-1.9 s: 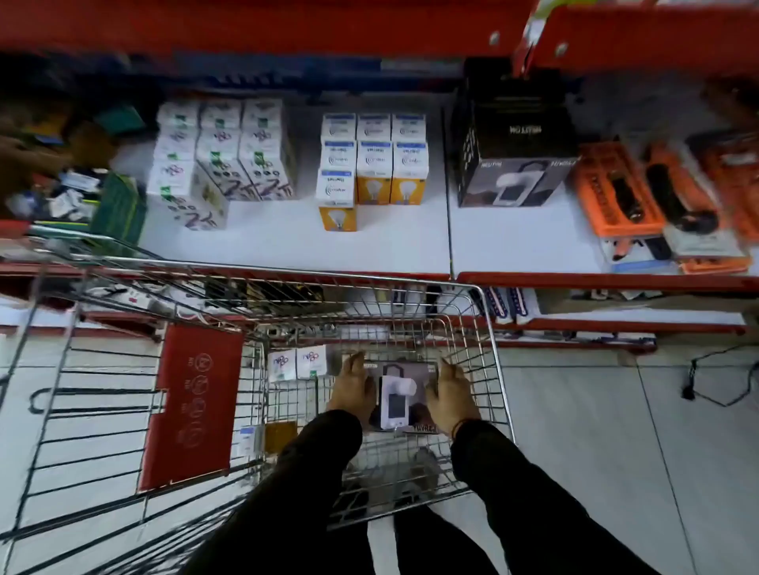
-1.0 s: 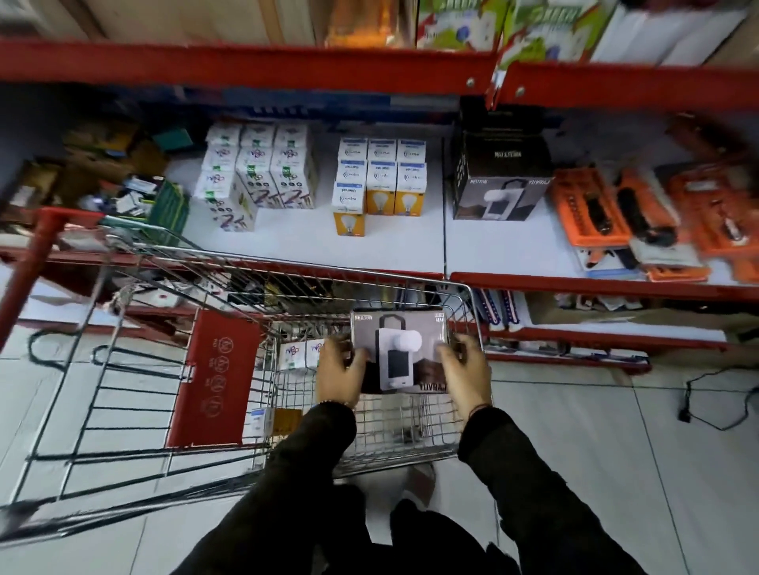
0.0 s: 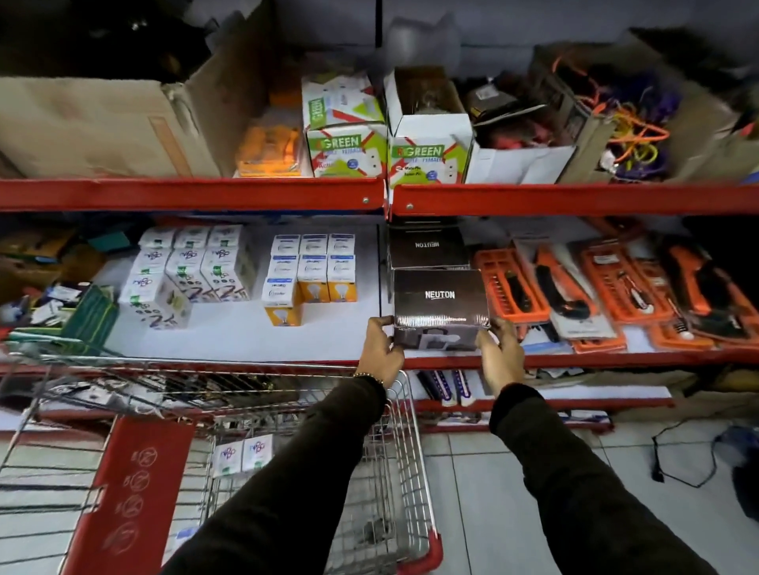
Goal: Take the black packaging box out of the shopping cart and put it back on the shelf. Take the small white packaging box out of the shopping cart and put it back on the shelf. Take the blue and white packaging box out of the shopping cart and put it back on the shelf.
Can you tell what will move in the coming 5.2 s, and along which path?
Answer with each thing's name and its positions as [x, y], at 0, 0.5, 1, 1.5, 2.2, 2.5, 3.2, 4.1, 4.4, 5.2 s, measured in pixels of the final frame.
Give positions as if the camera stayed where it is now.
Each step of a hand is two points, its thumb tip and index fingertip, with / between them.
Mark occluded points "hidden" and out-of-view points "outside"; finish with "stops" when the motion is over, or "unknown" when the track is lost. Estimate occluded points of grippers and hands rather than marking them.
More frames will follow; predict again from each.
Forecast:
small white Nippo box: [228, 458] [228, 458] [228, 458] [228, 458] [234, 461] [213, 446] [166, 333] [195, 306] [180, 305] [182, 303]
small white Nippo box: [257, 452] [257, 452] [257, 452] [257, 452] [254, 452] [243, 441] [205, 326] [219, 303] stops
blue, white and yellow bulb box: [180, 542] [180, 542] [180, 542] [180, 542] [180, 542] [180, 542] [180, 542] [180, 542] [180, 542] [199, 537]
left hand: [393, 351]/[394, 323] [394, 359]/[392, 328] [330, 403]/[337, 379] [226, 468]/[222, 434] [215, 478]/[229, 446] [193, 466]/[208, 424] [145, 359]/[150, 311] [155, 308]/[181, 275] [146, 333]/[171, 297] [188, 534]/[205, 501]
right hand: [480, 334]/[482, 319] [471, 343]/[476, 322] [393, 402]/[400, 387] [262, 462]/[272, 422] [257, 469]/[255, 435] [234, 469]/[236, 421] [180, 357]/[186, 303] [207, 309]/[211, 286] [204, 320]/[207, 294] [262, 536]/[257, 503]

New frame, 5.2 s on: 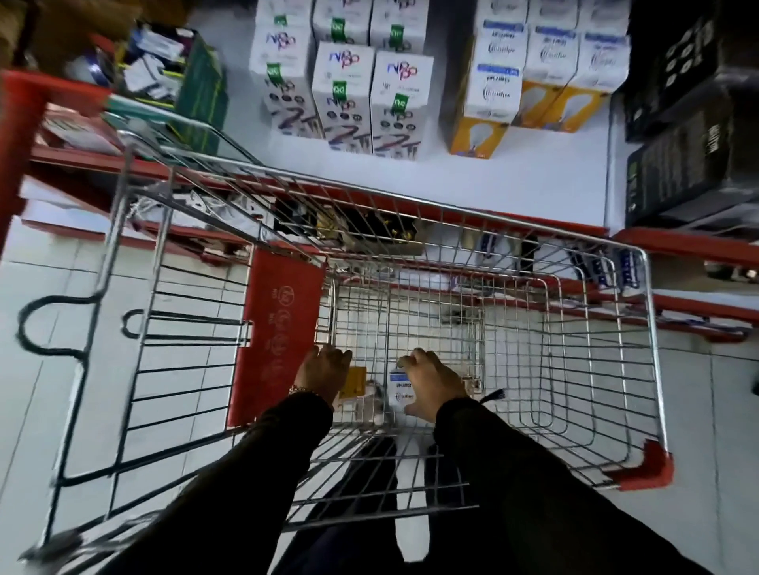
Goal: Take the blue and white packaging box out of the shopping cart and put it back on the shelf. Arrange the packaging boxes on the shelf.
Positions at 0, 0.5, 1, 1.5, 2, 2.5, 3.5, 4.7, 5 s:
blue, white and yellow bulb box: [344, 382] [378, 391] [434, 359] [586, 189] [578, 112] [585, 105] [546, 107] stops
blue, white and yellow bulb box: [401, 390] [407, 393] [481, 348] [631, 206] [605, 128] [608, 128] [599, 114] stops
left hand: [333, 377]/[343, 348] [374, 407]/[380, 370] [434, 383]/[438, 329] [584, 229]/[580, 138] [561, 129]/[560, 80] [589, 122]/[585, 70] [549, 95]/[527, 138] [329, 85]/[342, 130] [342, 73]/[350, 119]
right hand: [415, 396]/[404, 362] [409, 404]/[410, 367] [484, 390]/[482, 328] [629, 254]/[649, 175] [618, 149]/[620, 88] [624, 136]/[644, 72] [616, 110]/[607, 123] [419, 80]/[417, 120] [396, 82]/[398, 100]

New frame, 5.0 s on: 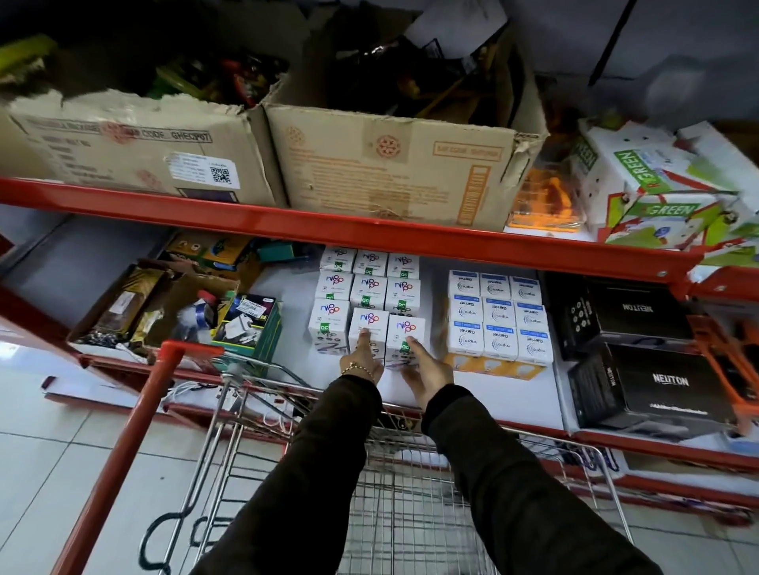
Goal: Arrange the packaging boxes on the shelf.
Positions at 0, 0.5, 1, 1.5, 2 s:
left hand: [368, 330]/[370, 350] [362, 319]/[361, 341] [371, 335]/[368, 353] [524, 402]/[515, 403] [644, 401]/[612, 397]
right hand: [404, 341]/[405, 350] [400, 328]/[401, 340] [428, 337]/[429, 349] [603, 441]/[584, 433] [730, 417]/[707, 412]

